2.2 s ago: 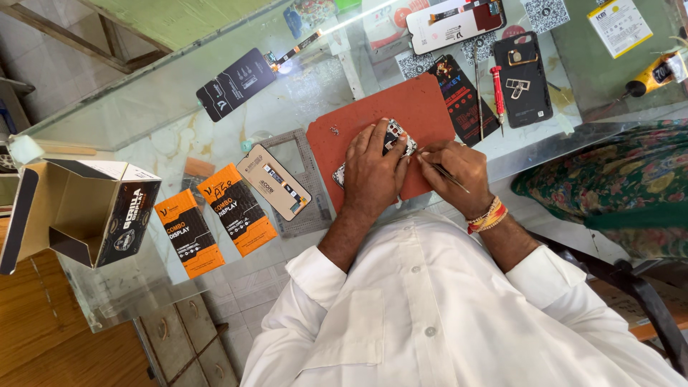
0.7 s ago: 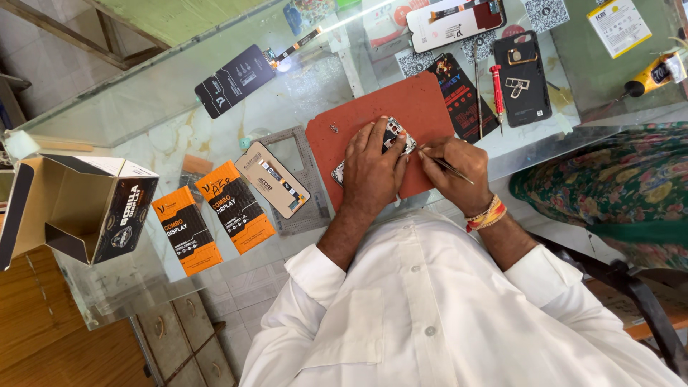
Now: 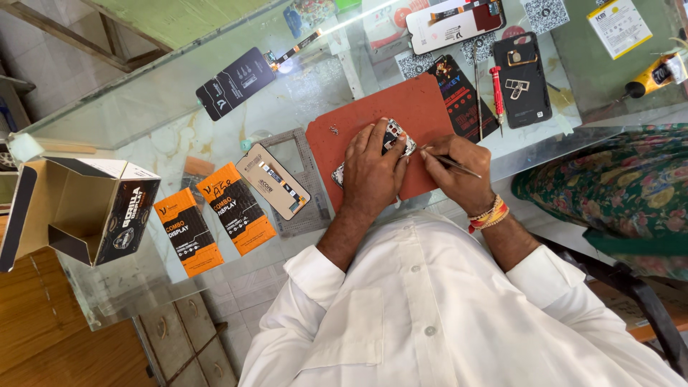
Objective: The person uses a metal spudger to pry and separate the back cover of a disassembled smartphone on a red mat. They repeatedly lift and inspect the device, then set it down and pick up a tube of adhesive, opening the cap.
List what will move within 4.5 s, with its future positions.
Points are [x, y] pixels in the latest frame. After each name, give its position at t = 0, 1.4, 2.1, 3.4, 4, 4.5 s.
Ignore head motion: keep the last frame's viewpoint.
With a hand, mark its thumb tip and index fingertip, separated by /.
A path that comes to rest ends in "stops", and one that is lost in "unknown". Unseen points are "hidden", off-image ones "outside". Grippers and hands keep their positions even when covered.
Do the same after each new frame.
thin metal spudger: [454, 164] [453, 165] [451, 166] [431, 169] [422, 148] [494, 130]
left hand: [406, 159]/[404, 138] [408, 160]/[405, 138] [406, 160]/[405, 138] [407, 165]/[393, 134] [403, 164]/[393, 133] [340, 165]/[324, 155]
right hand: [425, 151]/[430, 150] [424, 154]/[429, 151] [427, 154]/[432, 153] [421, 147]/[420, 144] [417, 137]/[421, 135] [467, 140]/[495, 134]

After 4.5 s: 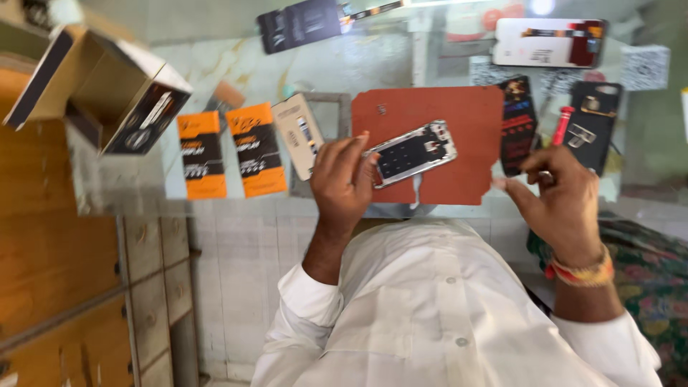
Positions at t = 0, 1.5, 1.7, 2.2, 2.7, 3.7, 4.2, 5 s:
disassembled smartphone chassis: [410, 155] [418, 151] [417, 151] [419, 153] [421, 151] stops
thin metal spudger: [541, 175] [413, 187] [414, 187] [423, 184] [413, 189] [409, 197] [411, 198] [424, 190]
left hand: [375, 153]/[364, 136] [394, 192]/[390, 165] [395, 193]/[390, 165] [397, 194]/[394, 165] [397, 191]/[394, 164] [398, 190]/[394, 167] [397, 188]/[394, 169] [400, 194]/[396, 171]
right hand: [509, 175]/[540, 180] [392, 166]/[396, 162] [392, 166]/[397, 164] [403, 159]/[409, 158] [398, 165]/[403, 164] [398, 169]/[398, 166] stops

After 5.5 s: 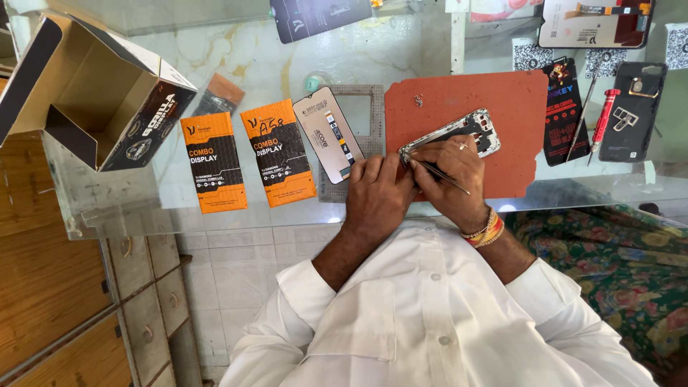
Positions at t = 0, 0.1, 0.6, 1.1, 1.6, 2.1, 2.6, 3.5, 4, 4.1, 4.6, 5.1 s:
thin metal spudger: [442, 175] [442, 173] [455, 167] [442, 178] [443, 186] [445, 189] [439, 193] [455, 183] [455, 183] [454, 185] [452, 182] [447, 184]
right hand: [414, 160]/[417, 158] [414, 161]/[417, 158] [426, 147]/[431, 145] [420, 158]/[425, 157] [420, 163]/[423, 158] [427, 161]/[431, 155] [427, 160]/[429, 159] [434, 157]/[436, 154] [433, 159]/[435, 158] [428, 162]/[431, 161] [431, 156]/[434, 154] [432, 157]/[433, 157]

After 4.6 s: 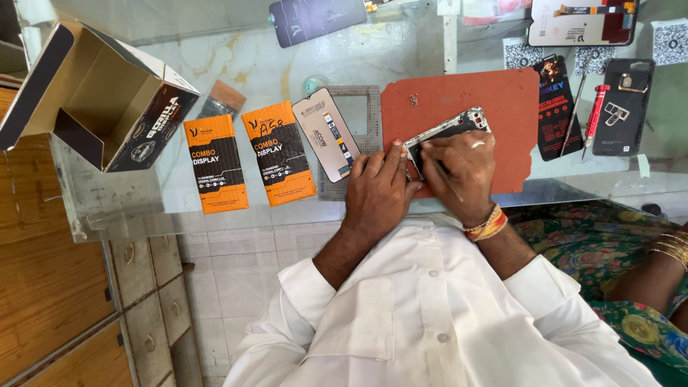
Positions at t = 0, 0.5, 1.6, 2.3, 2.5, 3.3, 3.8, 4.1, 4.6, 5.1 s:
disassembled smartphone chassis: [445, 143] [447, 141] [448, 147] [451, 158] [452, 155] [443, 157] [454, 158] stops
thin metal spudger: [445, 178] [440, 181] [495, 183] [469, 159] [418, 152] [453, 169] [474, 178] [454, 187] [473, 181] [471, 183]
orange display packet marked A58: [277, 153] [277, 153] [277, 153] [277, 153] [287, 160] [330, 192] [325, 187] stops
beige-backed replacement display: [327, 134] [327, 134] [327, 134] [327, 134] [327, 134] [342, 128] [346, 144] stops
left hand: [419, 186]/[402, 152] [417, 186]/[403, 152] [411, 144]/[418, 126] [377, 141]/[407, 119] [386, 143]/[386, 126] [407, 171]/[395, 162] [431, 207]/[422, 162] [429, 206]/[414, 163] [414, 205]/[410, 168] [438, 205]/[423, 153]
right hand: [424, 153]/[427, 151] [425, 155]/[426, 154] [480, 154]/[475, 137] [447, 178]/[454, 169] [421, 181]/[422, 173] [470, 148]/[470, 128] [449, 168]/[450, 159] [433, 173]/[437, 168] [445, 164]/[451, 158] [450, 171]/[455, 165]

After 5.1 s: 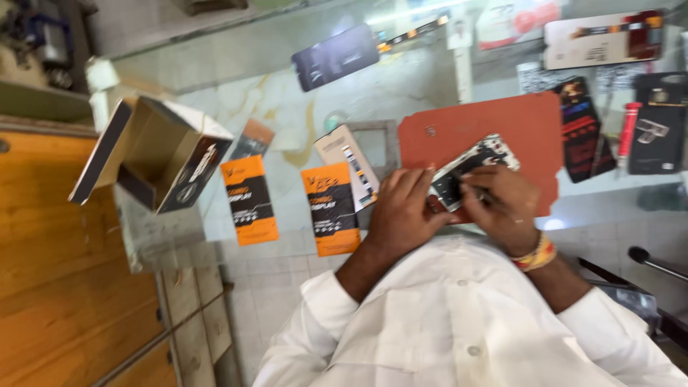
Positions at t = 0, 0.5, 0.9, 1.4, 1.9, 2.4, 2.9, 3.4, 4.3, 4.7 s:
disassembled smartphone chassis: [471, 172] [473, 174] [476, 174] [486, 171] [502, 157] [505, 156] [499, 156] [493, 155] [499, 159] [498, 162]
thin metal spudger: [489, 198] [501, 197] [497, 194] [551, 179] [533, 173] [526, 164] [538, 157] [536, 159] [560, 150] [565, 161]
left hand: [455, 222]/[435, 169] [457, 223]/[444, 175] [462, 218]/[448, 170] [476, 206]/[460, 160] [491, 209]/[478, 157] [494, 202]/[479, 155] [489, 203]/[477, 157] [489, 200]/[480, 159] [489, 202]/[491, 156] [488, 202]/[490, 160]
right hand: [465, 186]/[470, 179] [471, 179]/[477, 175] [470, 178]/[475, 173] [526, 162]/[531, 155] [502, 160]/[506, 153] [495, 154]/[501, 149] [504, 147]/[511, 141] [503, 146]/[509, 140] [533, 128]/[540, 124] [536, 138]/[544, 136]

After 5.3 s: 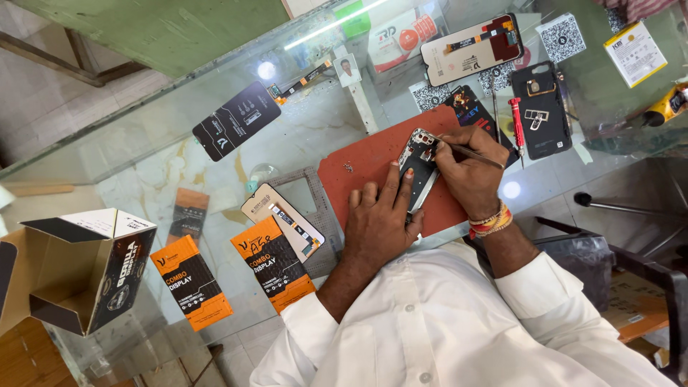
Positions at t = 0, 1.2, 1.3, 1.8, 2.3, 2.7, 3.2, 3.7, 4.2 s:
thin metal spudger: [473, 155] [465, 145] [460, 144] [461, 147] [462, 150] [467, 149] [462, 149] stops

